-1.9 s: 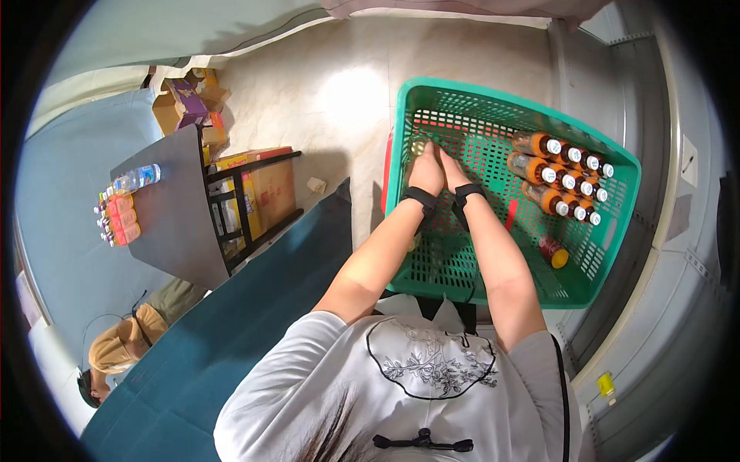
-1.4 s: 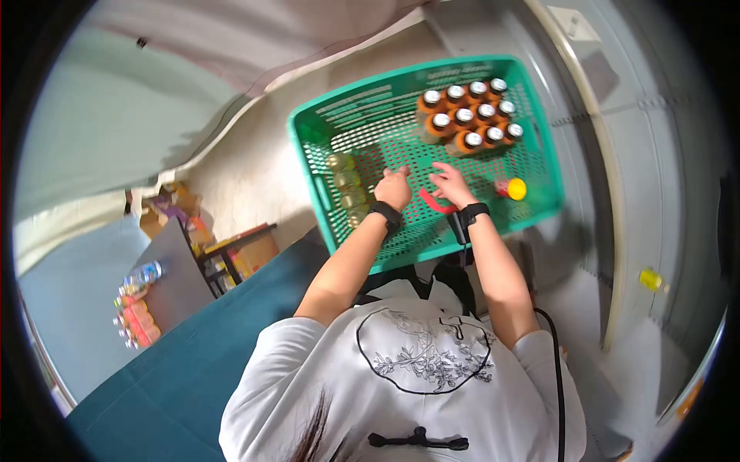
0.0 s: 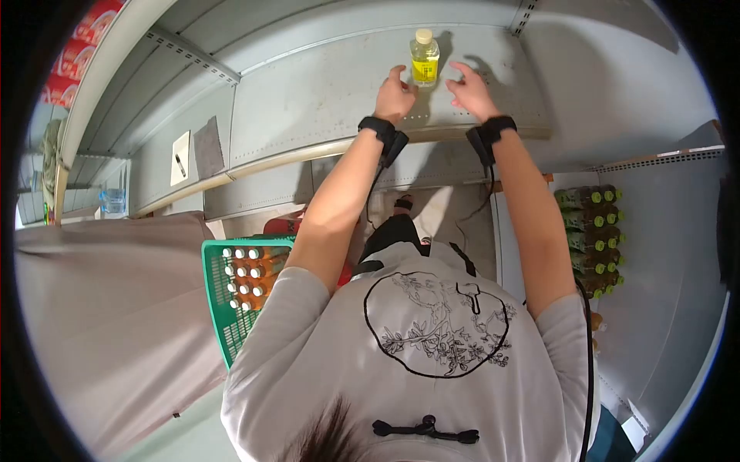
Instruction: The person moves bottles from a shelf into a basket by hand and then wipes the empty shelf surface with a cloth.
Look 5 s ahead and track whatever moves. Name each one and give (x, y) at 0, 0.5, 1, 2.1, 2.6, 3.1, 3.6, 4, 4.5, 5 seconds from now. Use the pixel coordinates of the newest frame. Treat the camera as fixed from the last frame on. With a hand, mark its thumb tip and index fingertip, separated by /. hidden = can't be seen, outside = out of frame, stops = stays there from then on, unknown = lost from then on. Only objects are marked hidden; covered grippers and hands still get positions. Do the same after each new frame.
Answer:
yellow drink bottle with cream cap: (424, 60) (426, 56) (416, 108) (243, 368) (244, 374) (250, 361) (261, 356) stops
left hand: (414, 88)/(400, 65) (424, 68)/(419, 40) (412, 119)/(405, 83) (257, 370)/(235, 366) (254, 382)/(238, 377) (250, 371)/(241, 370) (252, 366)/(252, 367) (256, 365)/(259, 365) (264, 400)/(266, 397) (278, 407)/(280, 403)
right hand: (448, 79)/(451, 65) (428, 65)/(436, 41) (426, 115)/(425, 82) (254, 364)/(233, 359) (252, 378)/(237, 371) (253, 364)/(241, 360) (262, 357)/(255, 354) (266, 354)/(264, 347) (277, 376)/(280, 376) (306, 377)/(303, 379)

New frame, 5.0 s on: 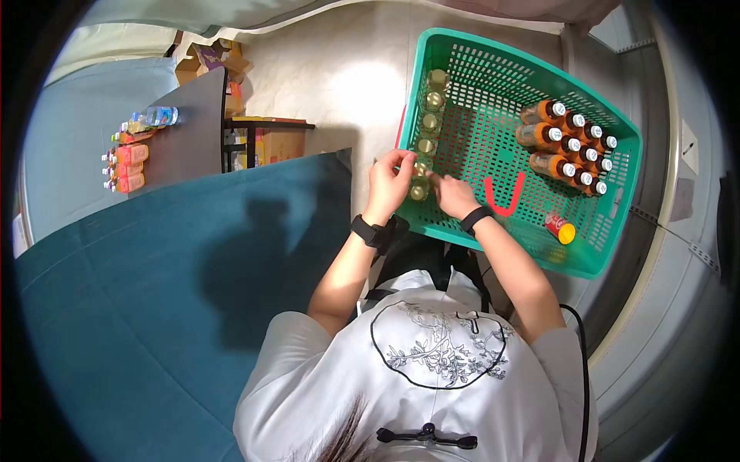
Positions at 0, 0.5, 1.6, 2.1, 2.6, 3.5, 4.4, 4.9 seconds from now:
gray cleaning cloth: (682, 199) (682, 199) (682, 199) (682, 199) (682, 199) (678, 197) (672, 235) (654, 284)
left hand: (409, 156)/(413, 157) (411, 138)/(415, 140) (435, 143)/(436, 144) (551, 195)/(547, 192) (635, 250)/(631, 244) (673, 212)/(674, 205) (660, 254)/(661, 247) (636, 298)/(640, 291)
right hand: (439, 191)/(429, 176) (444, 160)/(431, 135) (509, 122)/(510, 117) (633, 250)/(630, 243) (666, 289)/(668, 285) (682, 207)/(682, 199) (674, 253)/(675, 243) (647, 303)/(651, 294)

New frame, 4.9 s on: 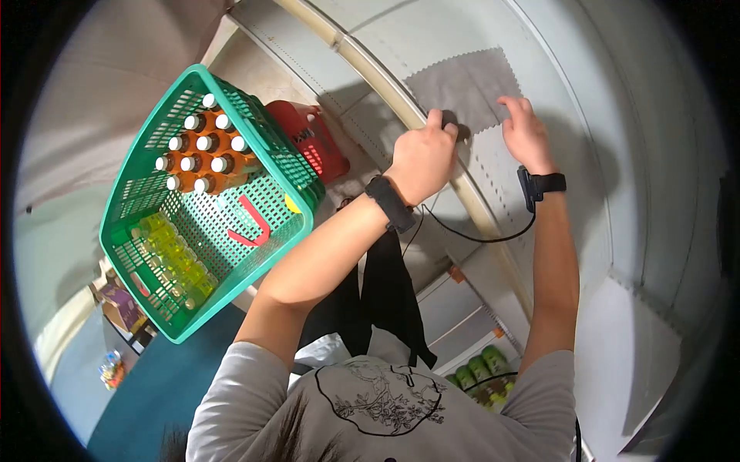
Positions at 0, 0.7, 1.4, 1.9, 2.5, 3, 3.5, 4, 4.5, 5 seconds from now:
gray cleaning cloth: (467, 91) (556, 258) (562, 304) (583, 283) (606, 259) (589, 233) (562, 157) (513, 70) (457, 7) (463, 14)
left hand: (450, 153)/(445, 137) (536, 299)/(536, 288) (541, 328)/(549, 316) (564, 306)/(568, 294) (596, 281)/(593, 264) (568, 264)/(567, 252) (538, 214)/(539, 195) (506, 135)/(503, 116) (464, 64)/(463, 55) (466, 70)/(466, 64)
right hand: (509, 121)/(502, 102) (564, 285)/(567, 272) (556, 330)/(563, 321) (579, 305)/(585, 297) (596, 281)/(599, 273) (592, 255)/(593, 246) (580, 186)/(579, 175) (547, 101)/(543, 89) (495, 26)/(496, 21) (505, 33)/(501, 26)

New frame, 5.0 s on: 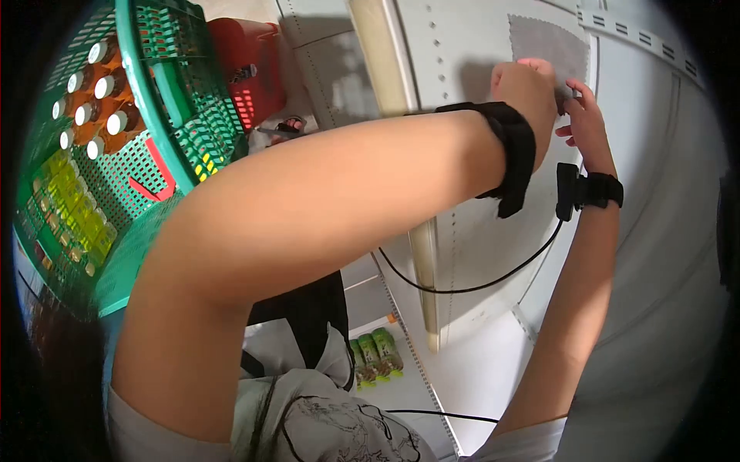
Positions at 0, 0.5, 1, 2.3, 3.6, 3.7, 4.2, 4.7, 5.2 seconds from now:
gray cleaning cloth: (552, 55) (545, 176) (523, 254) (488, 314) (528, 265) (532, 260) (506, 261) (512, 240) (555, 196)
left hand: (509, 127)/(511, 115) (499, 246)/(509, 225) (486, 292)/(492, 280) (468, 328)/(474, 317) unknown
right hand: (571, 103)/(567, 85) (555, 203)/(557, 185) (527, 273)/(531, 260) (471, 334)/(478, 326) unknown

